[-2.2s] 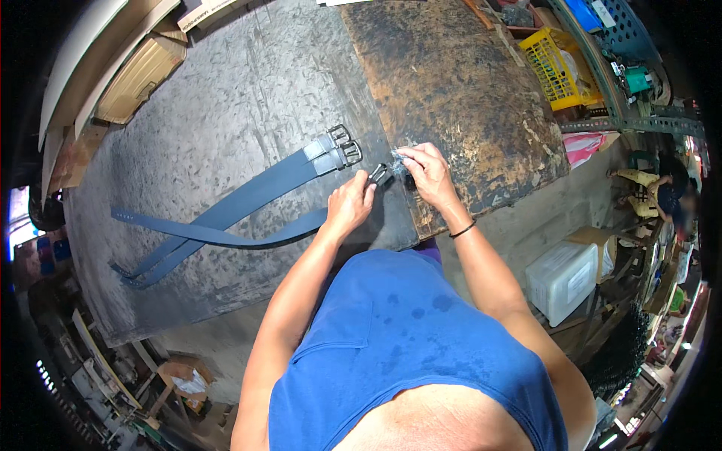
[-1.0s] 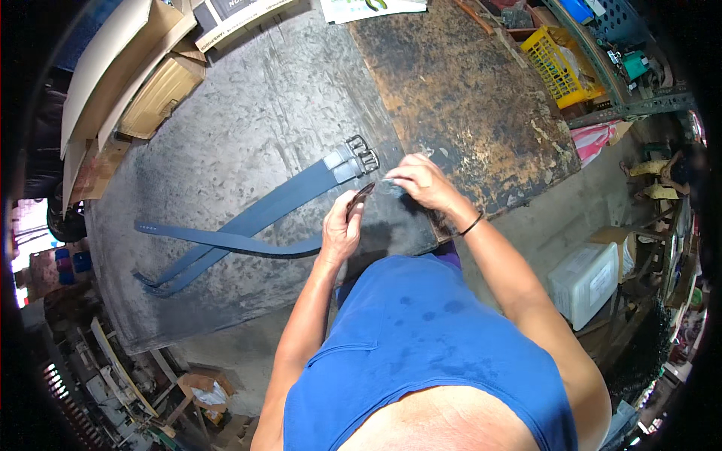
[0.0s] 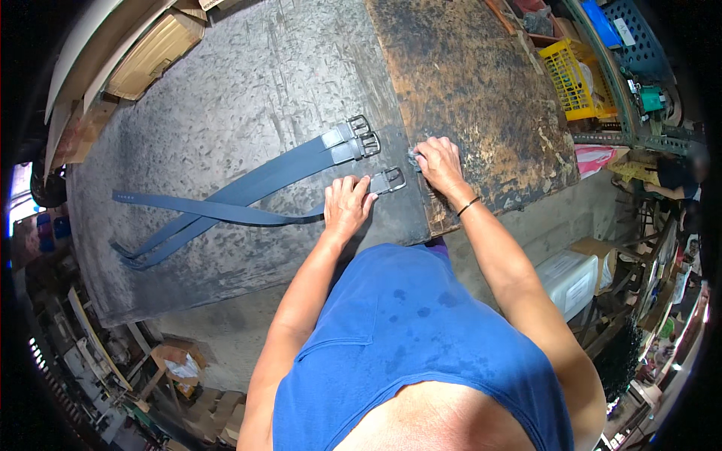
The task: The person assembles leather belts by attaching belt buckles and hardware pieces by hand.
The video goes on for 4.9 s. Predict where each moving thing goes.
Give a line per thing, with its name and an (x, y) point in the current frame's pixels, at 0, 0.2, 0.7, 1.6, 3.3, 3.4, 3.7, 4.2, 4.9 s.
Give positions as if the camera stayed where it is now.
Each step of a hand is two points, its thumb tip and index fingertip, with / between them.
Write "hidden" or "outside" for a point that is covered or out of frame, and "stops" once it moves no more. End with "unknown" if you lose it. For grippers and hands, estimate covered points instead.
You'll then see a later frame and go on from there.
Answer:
blue belt with metal buckle: (253, 215) (252, 216) (253, 216) (253, 216) (252, 227) (251, 228) (252, 225) (253, 224) (249, 230)
small crumpled gray-blue wad: (414, 158) (386, 176) (406, 158) (409, 184) (396, 182) (401, 177) (396, 176) (414, 166) (386, 178)
left hand: (374, 196)/(368, 178) (373, 197)/(367, 179) (376, 196)/(369, 178) (375, 195)/(369, 177) (377, 198)/(372, 181) (375, 195)/(370, 179) (376, 193)/(369, 176) (376, 195)/(368, 176) (360, 205)/(351, 190)
right hand: (415, 160)/(412, 154) (394, 171)/(390, 165) (411, 162)/(406, 159) (415, 187)/(413, 184) (404, 189)/(396, 181) (409, 188)/(401, 180) (406, 183)/(397, 178) (424, 171)/(412, 166) (393, 181)/(385, 177)

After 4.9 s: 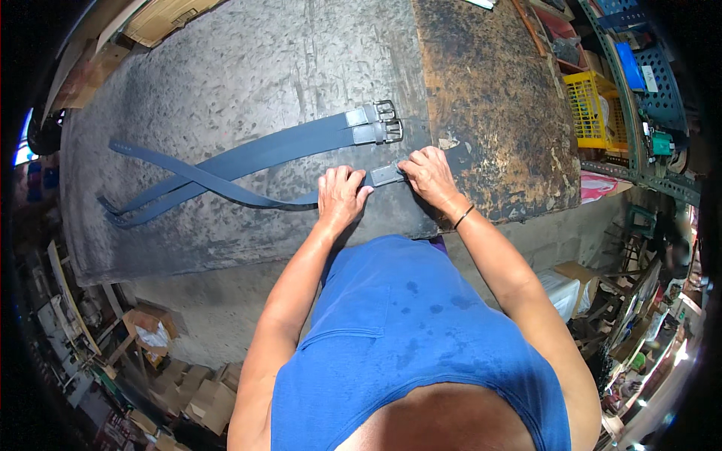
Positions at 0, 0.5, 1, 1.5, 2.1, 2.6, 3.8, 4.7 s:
blue belt with metal buckle: (250, 198) (251, 199) (254, 200) (260, 187) (262, 189) (265, 188) (265, 188) (246, 175)
small crumpled gray-blue wad: (402, 168) (381, 176) (474, 156) (465, 160) (439, 157) (447, 146) (429, 156) (430, 109)
left hand: (370, 190)/(364, 173) (372, 190)/(366, 173) (380, 192)/(374, 166) (377, 176)/(372, 166) (394, 188)/(388, 167) (393, 187)/(394, 166) (402, 189)/(395, 176) (381, 138)/(376, 124)
right hand: (408, 172)/(401, 166) (393, 179)/(387, 174) (479, 163)/(478, 155) (471, 168)/(470, 159) (442, 166)/(438, 160) (453, 151)/(450, 144) (437, 167)/(433, 158) (440, 124)/(436, 113)

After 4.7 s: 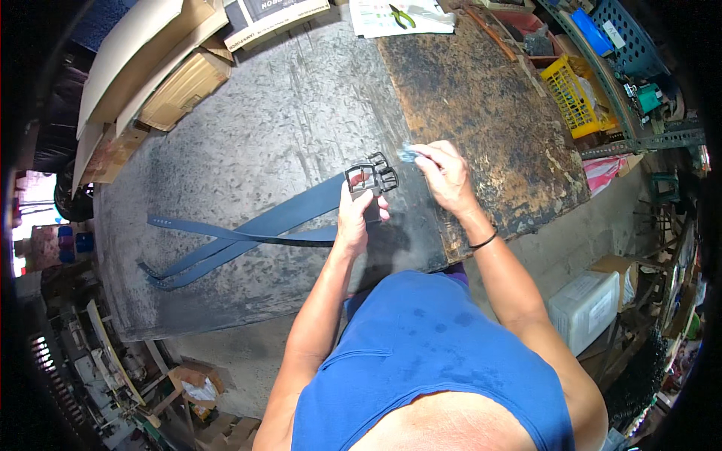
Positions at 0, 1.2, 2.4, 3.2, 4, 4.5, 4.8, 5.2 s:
blue belt with metal buckle: (265, 239) (265, 234) (298, 243) (291, 248) (295, 245) (291, 231) (294, 249) (353, 312)
small crumpled gray-blue wad: (407, 153) (410, 183) (564, 124) hidden hidden hidden hidden hidden
left hand: (371, 189)/(367, 177) (370, 212)/(369, 190) (419, 244)/(405, 214) (409, 244)/(390, 221) (430, 255)/(416, 233) (429, 296)/(419, 265) (417, 329)/(418, 303) (338, 344)/(347, 335)
right hand: (419, 164)/(414, 155) (417, 196)/(411, 185) (569, 127)/(566, 123) (482, 212)/(484, 192) (433, 230)/(426, 228) (461, 248)/(446, 241) (430, 326)/(429, 305) (524, 345)/(528, 339)

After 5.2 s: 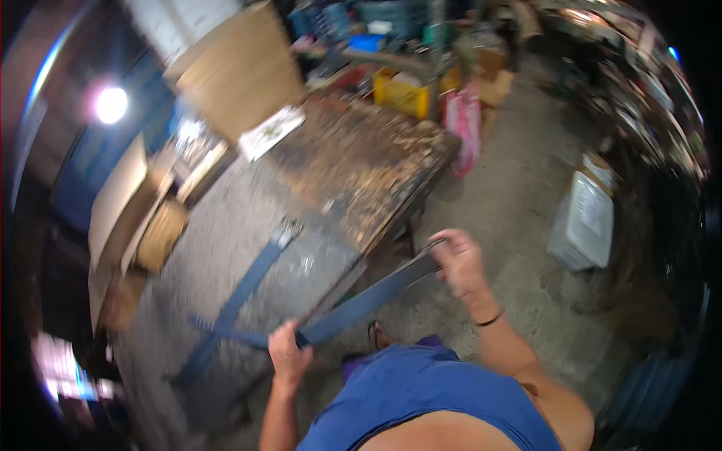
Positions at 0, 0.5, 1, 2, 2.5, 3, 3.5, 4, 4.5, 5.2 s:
blue belt with metal buckle: (322, 329) (345, 374) (296, 369) (235, 336) (245, 317) (252, 314) (238, 310) (232, 297) (217, 280) (217, 280)
blue belt with metal buckle: (231, 313) (231, 313) (231, 313) (231, 313) (231, 313) (252, 307) (252, 314) (259, 306) stops
left hand: (303, 342)/(296, 321) (232, 429)/(222, 420) (189, 434)/(184, 427) (300, 384)/(316, 389) (239, 325)/(233, 320) (254, 323)/(243, 315) stops
right hand: (438, 247)/(437, 240) (542, 221)/(538, 220) (456, 186)/(455, 186) (453, 82)/(462, 92) (308, 247)/(305, 239) (311, 262)/(299, 247) (306, 260)/(297, 248) (309, 278)/(303, 265) (299, 242)/(304, 239) (305, 243)/(309, 238)

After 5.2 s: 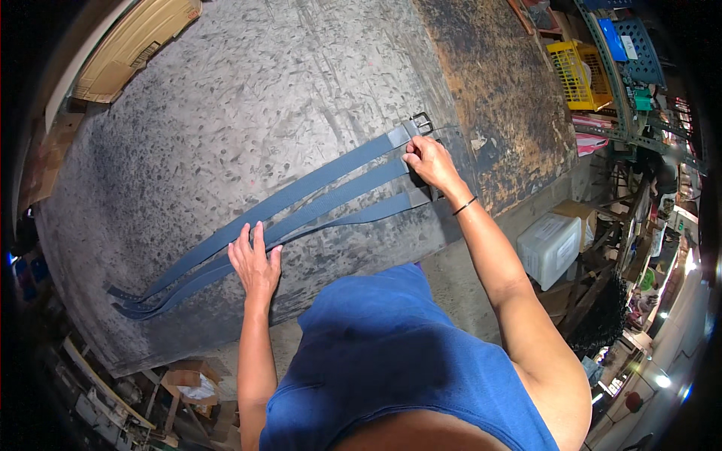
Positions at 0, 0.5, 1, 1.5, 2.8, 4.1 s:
blue belt with metal buckle: (293, 222) (293, 221) (304, 208) (239, 250) (241, 244) (240, 251)
left hand: (276, 248)/(258, 222) (276, 248)/(258, 222) (310, 235)/(297, 216) (334, 233)/(337, 211) (332, 238)/(339, 222) (336, 241)/(329, 230)
right hand: (407, 157)/(413, 151) (407, 157)/(412, 150) (410, 172)/(414, 158) (361, 234)/(348, 213) (356, 221)/(346, 213) (363, 244)/(351, 234)

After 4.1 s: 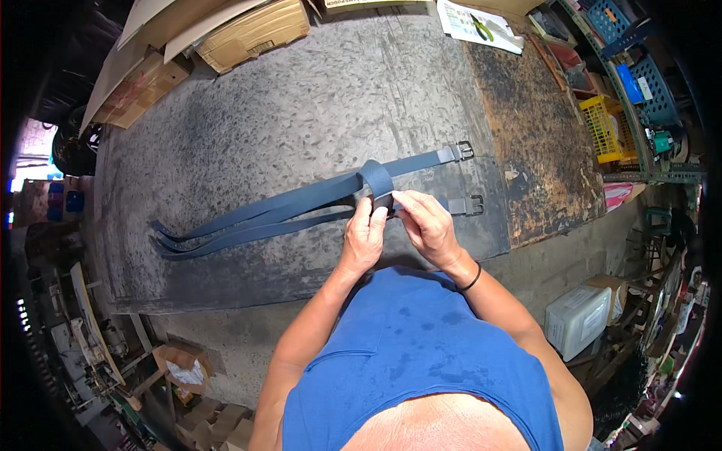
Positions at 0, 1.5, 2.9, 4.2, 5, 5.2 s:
blue belt with metal buckle: (299, 207) (301, 208) (295, 209) (301, 212) (362, 280) (397, 284)
left hand: (383, 208)/(379, 201) (377, 205)/(387, 199) (369, 210)/(374, 206) (353, 224)/(360, 221) (410, 327)/(413, 297) (429, 298)/(429, 286)
right hand: (404, 213)/(397, 194) (394, 196)/(392, 198) (381, 212)/(382, 208) (392, 230)/(390, 224) (455, 329)/(456, 327) (468, 336)/(469, 335)

